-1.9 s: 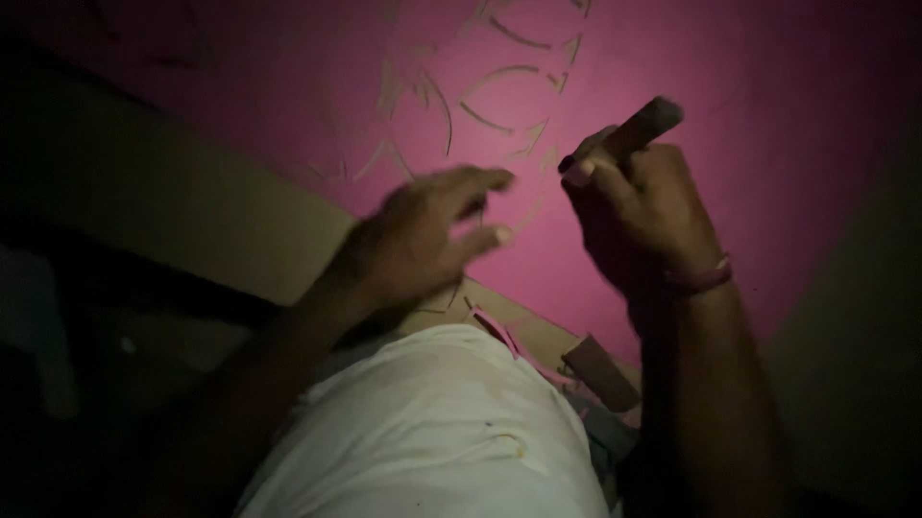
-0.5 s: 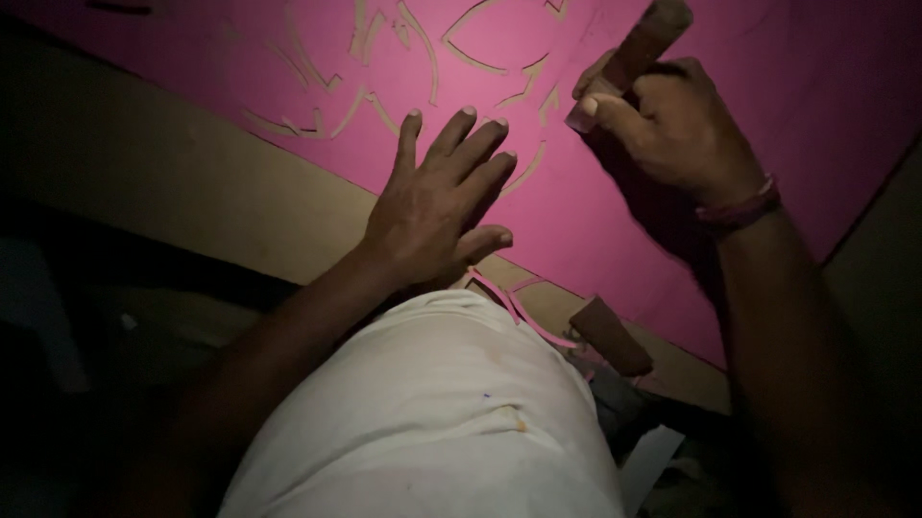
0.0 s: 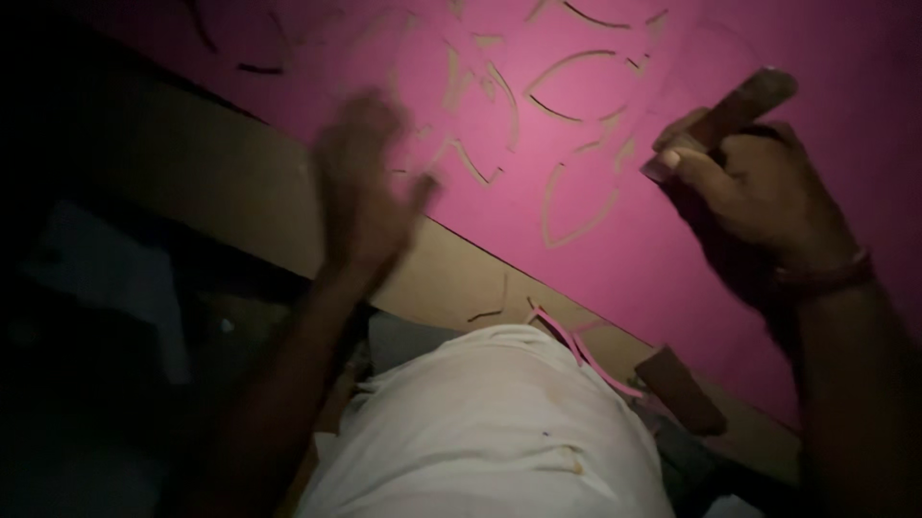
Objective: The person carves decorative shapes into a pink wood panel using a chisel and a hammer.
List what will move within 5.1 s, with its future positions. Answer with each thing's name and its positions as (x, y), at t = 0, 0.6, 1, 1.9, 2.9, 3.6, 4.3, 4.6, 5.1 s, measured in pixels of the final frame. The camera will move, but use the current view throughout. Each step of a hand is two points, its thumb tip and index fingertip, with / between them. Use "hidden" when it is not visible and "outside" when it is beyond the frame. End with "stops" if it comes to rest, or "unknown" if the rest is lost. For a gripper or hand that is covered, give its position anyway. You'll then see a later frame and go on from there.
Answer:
wooden-handled chisel knife: (717, 122) (702, 122) (709, 122) (670, 137) (691, 145) (700, 163) (709, 172) (726, 153) (696, 121)
left hand: (434, 187)/(398, 122) (183, 125)/(198, 92) (261, 131)/(201, 98) (565, 269)/(551, 176) (564, 268)/(553, 175) (562, 269)/(553, 176) (564, 266)/(553, 173) (559, 265)/(550, 175) (559, 264)/(545, 171)
right hand: (667, 153)/(660, 155) (657, 159)/(650, 160) (662, 158)/(655, 158) (655, 155)/(649, 162) (662, 170)/(682, 187) (666, 189)/(672, 190) (677, 199)/(679, 197) (683, 186)/(687, 188) (659, 137)/(651, 141)

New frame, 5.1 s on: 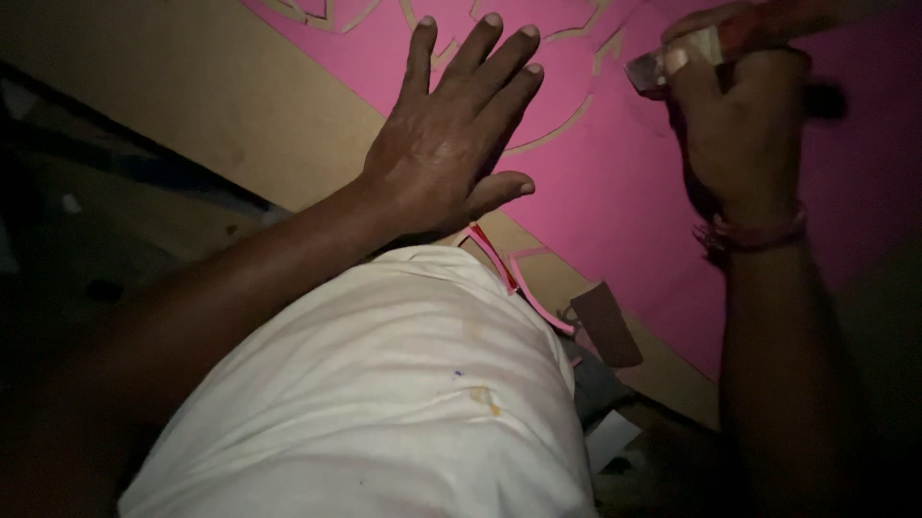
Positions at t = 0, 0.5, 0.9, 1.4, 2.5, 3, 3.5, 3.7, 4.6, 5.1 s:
wooden-handled chisel knife: (738, 35) (720, 37) (674, 33) (681, 39) (699, 74) (714, 91) (753, 36) (725, 36) (675, 28) (692, 44)
right hand: (686, 49)/(672, 53) (674, 55)/(662, 68) (662, 51)/(661, 69) (642, 58)/(653, 76) (657, 104)/(663, 108) (673, 120)/(670, 116) (688, 55)/(675, 52) (664, 54)/(651, 60) (631, 57)/(638, 79) (655, 81)/(650, 97)

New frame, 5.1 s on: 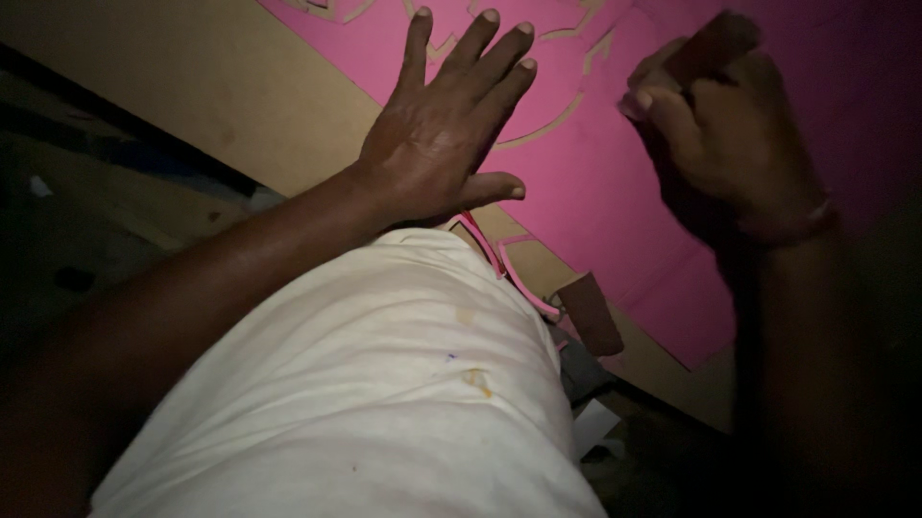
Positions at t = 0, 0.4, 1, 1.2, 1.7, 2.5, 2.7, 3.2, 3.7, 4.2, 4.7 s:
wooden-handled chisel knife: (691, 60) (687, 82) (699, 127) (705, 141) outside (861, 81) (863, 71) (840, 66) (834, 55) (823, 49) (844, 46)
left hand: (520, 203)/(526, 64) (517, 201)/(527, 64) (518, 199)/(527, 64) (519, 200)/(528, 64) (530, 196)/(540, 62) (563, 204)/(594, 90) (566, 205)/(597, 90) (564, 200)/(594, 90) (564, 199)/(594, 82) stops
right hand: (655, 93)/(649, 108) (651, 106)/(648, 108) (678, 137)/(661, 127) (691, 140)/(667, 128) (904, 35)/(892, 36) (790, 64)/(783, 61) (792, 63)/(789, 59) (771, 58)/(769, 46) (777, 57)/(787, 37) (757, 45)/(752, 39) (773, 30)/(768, 23)

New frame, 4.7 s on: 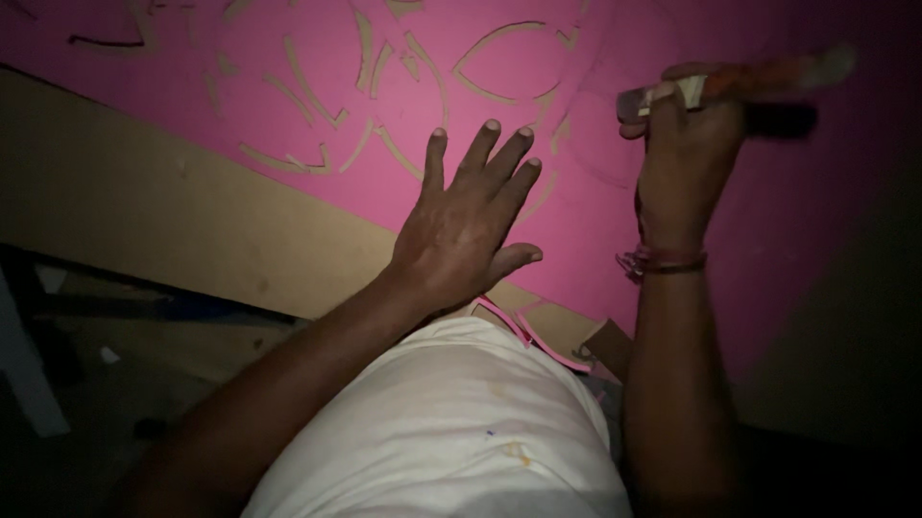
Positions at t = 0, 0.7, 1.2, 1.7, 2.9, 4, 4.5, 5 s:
wooden-handled chisel knife: (725, 85) (709, 80) (682, 83) (711, 177) (712, 113) (669, 97) (680, 110) (681, 130)
left hand: (537, 261)/(533, 161) (539, 267)/(534, 168) (544, 263)/(532, 164) (548, 262)/(537, 161) (545, 262)/(541, 162) (547, 274)/(552, 168) stops
right hand: (665, 85)/(659, 81) (658, 92)/(650, 87) (640, 101)/(633, 89) (683, 159)/(675, 147) (667, 116)/(651, 114) (637, 112)/(622, 128) (642, 122)/(628, 135) (640, 142)/(627, 146)

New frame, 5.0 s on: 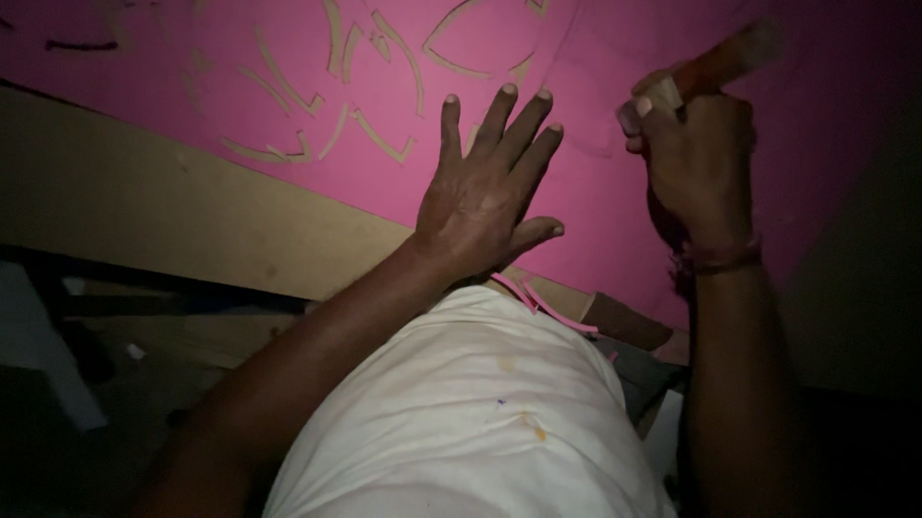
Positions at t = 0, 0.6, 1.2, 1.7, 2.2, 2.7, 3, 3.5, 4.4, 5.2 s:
wooden-handled chisel knife: (696, 79) (695, 107) (695, 123) (696, 152) (703, 51) (706, 49) (665, 44) (689, 50) (723, 74) (697, 75)
right hand: (651, 95)/(637, 100) (651, 118)/(635, 115) (650, 133)/(634, 131) (648, 147)/(638, 145) (655, 67)/(638, 69) (653, 65)/(638, 75) (654, 66)/(645, 95) (653, 71)/(662, 113) (674, 86)/(658, 89) (655, 98)/(642, 107)

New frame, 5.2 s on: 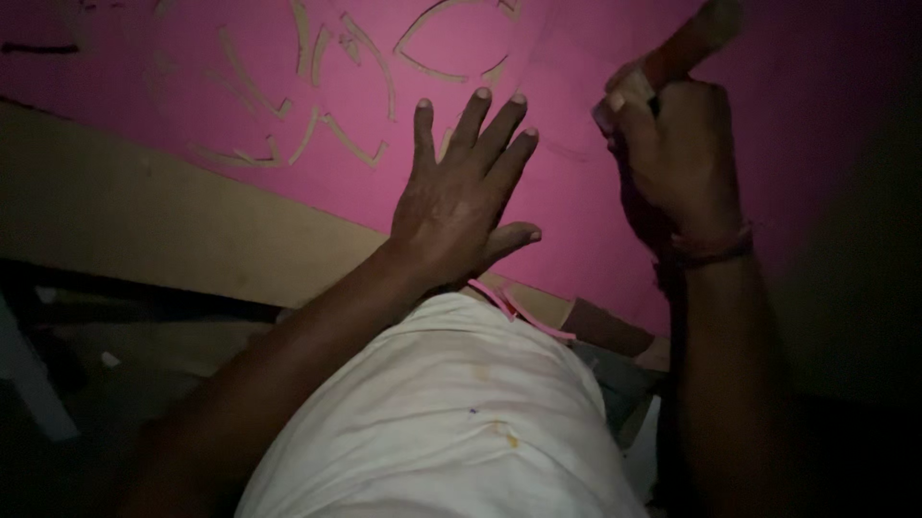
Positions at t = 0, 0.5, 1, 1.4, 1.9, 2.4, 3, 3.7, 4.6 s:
wooden-handled chisel knife: (667, 65) (668, 90) (667, 119) (712, 82) (682, 58) (621, 57) (638, 62) (646, 99) (651, 125)
left hand: (536, 239)/(528, 132) (539, 233)/(526, 125) (541, 234)/(525, 128) (545, 240)/(541, 127) (543, 240)/(543, 129) (556, 215)/(565, 127) (551, 214)/(557, 128) (551, 214)/(551, 124) (553, 209)/(552, 119)
right hand: (625, 91)/(613, 100) (631, 110)/(613, 117) (624, 133)/(609, 143) (649, 87)/(641, 88) (626, 73)/(618, 72) (601, 81)/(595, 97) (603, 90)/(593, 103) (603, 115)/(591, 133) (605, 136)/(590, 147)

